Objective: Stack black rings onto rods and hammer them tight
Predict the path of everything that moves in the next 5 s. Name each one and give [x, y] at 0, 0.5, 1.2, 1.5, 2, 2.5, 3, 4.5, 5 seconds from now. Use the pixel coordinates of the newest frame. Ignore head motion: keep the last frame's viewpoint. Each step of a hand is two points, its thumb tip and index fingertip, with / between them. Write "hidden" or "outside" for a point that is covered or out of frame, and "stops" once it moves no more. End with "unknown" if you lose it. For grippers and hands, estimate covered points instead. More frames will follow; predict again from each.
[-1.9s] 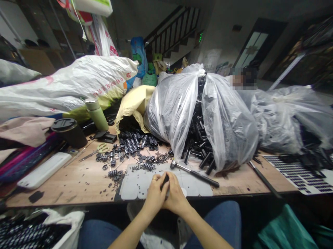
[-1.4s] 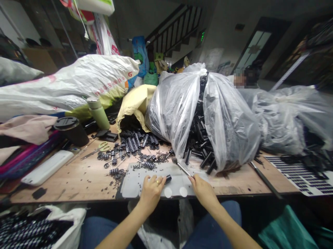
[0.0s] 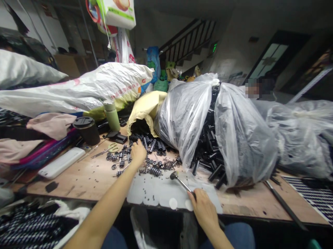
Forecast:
small hammer with black grip: [191, 193] [201, 192] [201, 192] [201, 192] [201, 192] [201, 192] [199, 188] [193, 195] [193, 195]
rod of black numbered rings: hidden [144, 150] [158, 183] [162, 187] [166, 192] [167, 190] [169, 190] hidden hidden
long black plastic holder: hidden [198, 163] [170, 202] [172, 191] [170, 193] [170, 191] [171, 189] hidden hidden
rod of black numbered rings: hidden hidden hidden hidden hidden hidden hidden [149, 147] [170, 174]
long black plastic holder: hidden hidden hidden hidden hidden hidden hidden [208, 163] [189, 172]
left hand: [142, 149]/[141, 145] [149, 152]/[148, 147] [164, 171]/[165, 169] [166, 174]/[168, 170] [171, 177]/[171, 173] [171, 178]/[173, 174] [168, 194]/[175, 187] [152, 152]/[155, 153] [180, 177]/[177, 176]
right hand: [190, 191]/[193, 196] [195, 167]/[196, 166] [169, 213]/[173, 180] [169, 209]/[177, 172] [164, 216]/[173, 173] [164, 211]/[173, 173] [196, 190]/[198, 188] [205, 168]/[201, 166] [192, 167]/[188, 165]

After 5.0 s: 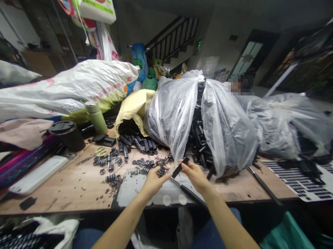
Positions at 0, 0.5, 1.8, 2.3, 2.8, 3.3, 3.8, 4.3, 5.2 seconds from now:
small hammer with black grip: [185, 190] [185, 190] [185, 190] [187, 190] [176, 205] [186, 193] [180, 192] stops
rod of black numbered rings: [161, 172] [165, 176] [153, 190] [160, 188] [155, 191] [167, 213] hidden hidden hidden
long black plastic holder: [180, 168] [174, 177] [155, 187] [162, 187] [156, 190] [167, 211] hidden hidden hidden
rod of black numbered rings: hidden hidden hidden hidden hidden hidden [132, 178] [136, 183] [123, 185]
left hand: [171, 174]/[169, 174] [163, 178]/[165, 174] [157, 188]/[158, 178] [156, 192]/[165, 186] [171, 202]/[168, 186] [160, 186]/[160, 175] [137, 183]/[137, 180] [140, 179]/[142, 178] [129, 180]/[131, 179]
right hand: [182, 163]/[179, 162] [174, 184]/[172, 169] [152, 204]/[155, 175] [189, 191]/[189, 198] [178, 209]/[174, 214] [187, 195]/[190, 201] [155, 166]/[152, 167] [143, 170]/[143, 167] [139, 166]/[137, 166]

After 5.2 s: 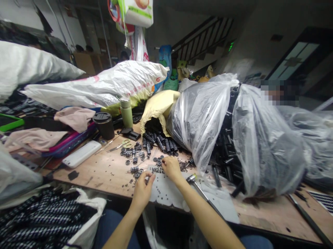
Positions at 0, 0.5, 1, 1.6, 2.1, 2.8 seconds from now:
rod of black numbered rings: [148, 178] [154, 180] [149, 177] [153, 176] [148, 177] [161, 175]
left hand: [154, 175]/[154, 174] [159, 178]/[160, 170] [154, 175]/[155, 172] [156, 176]/[158, 169] [154, 171]/[155, 170] [165, 174]/[165, 166]
right hand: [161, 163]/[160, 163] [161, 166]/[159, 170] [158, 165]/[156, 162] [159, 171]/[158, 168] [159, 158]/[158, 159] [168, 169]/[166, 170]

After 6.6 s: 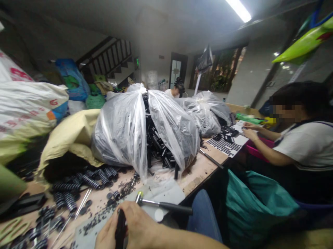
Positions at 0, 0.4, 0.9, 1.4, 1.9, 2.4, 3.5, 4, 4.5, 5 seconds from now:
small hammer with black grip: [164, 206] [163, 208] [157, 219] [135, 243] [152, 201] [154, 203] stops
rod of black numbered rings: [123, 231] [126, 222] [123, 230] [122, 235] hidden hidden hidden hidden hidden hidden
long black plastic holder: [120, 227] [128, 219] [126, 225] [122, 231] hidden hidden hidden hidden hidden hidden
rod of black numbered rings: hidden hidden hidden hidden hidden [113, 212] [111, 220] [112, 222] [99, 228] [91, 243]
clear plastic bag of black holders: [147, 131] [147, 131] [147, 131] [147, 131] [147, 131] [152, 136] stops
right hand: outside/[117, 209] [153, 211]/[155, 200] [153, 219]/[159, 226] [137, 242]/[145, 248] [154, 195]/[157, 195] [150, 163]/[148, 157] [115, 210]/[116, 201] [117, 210]/[115, 204] [119, 183]/[116, 179] [121, 190]/[118, 184]

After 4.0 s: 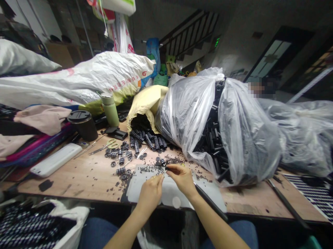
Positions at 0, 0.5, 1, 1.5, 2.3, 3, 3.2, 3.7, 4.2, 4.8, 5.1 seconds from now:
rod of black numbered rings: [161, 176] [153, 174] [147, 179] [149, 181] [155, 181] [153, 182] [156, 181] [151, 179] [154, 179] [153, 175] [147, 176]
left hand: [162, 178]/[166, 176] [155, 175]/[158, 165] [153, 177]/[153, 172] [156, 176]/[156, 174] [159, 180]/[162, 175] [160, 179]/[161, 175] [161, 179]/[164, 172] [156, 177]/[156, 172] [158, 178]/[160, 171] [155, 175]/[156, 167] [153, 174]/[153, 169]
right hand: [167, 171]/[167, 166] [169, 152]/[167, 148] [168, 158]/[166, 152] [162, 158]/[162, 155] [161, 172]/[160, 167] [168, 163]/[166, 163] [165, 167]/[162, 171] [163, 166]/[160, 162] [160, 172]/[159, 168] [162, 172]/[158, 167] [160, 160]/[158, 158]

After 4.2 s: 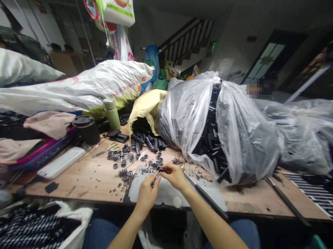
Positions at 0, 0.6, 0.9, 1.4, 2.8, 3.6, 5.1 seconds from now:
rod of black numbered rings: [155, 179] [153, 175] [148, 176] [154, 177] [159, 176] [158, 177] [164, 188]
long black plastic holder: hidden hidden hidden hidden hidden [209, 141] [169, 187]
left hand: [159, 177]/[161, 172] [156, 175]/[157, 168] [154, 174]/[154, 170] [158, 177]/[159, 169] [162, 177]/[164, 170] [165, 175]/[161, 170] [168, 171]/[169, 167]
right hand: [161, 173]/[159, 168] [162, 172]/[158, 168] [161, 161]/[158, 159] [161, 175]/[155, 170] [167, 173]/[162, 170] [209, 144]/[209, 141] [169, 208]/[172, 169]

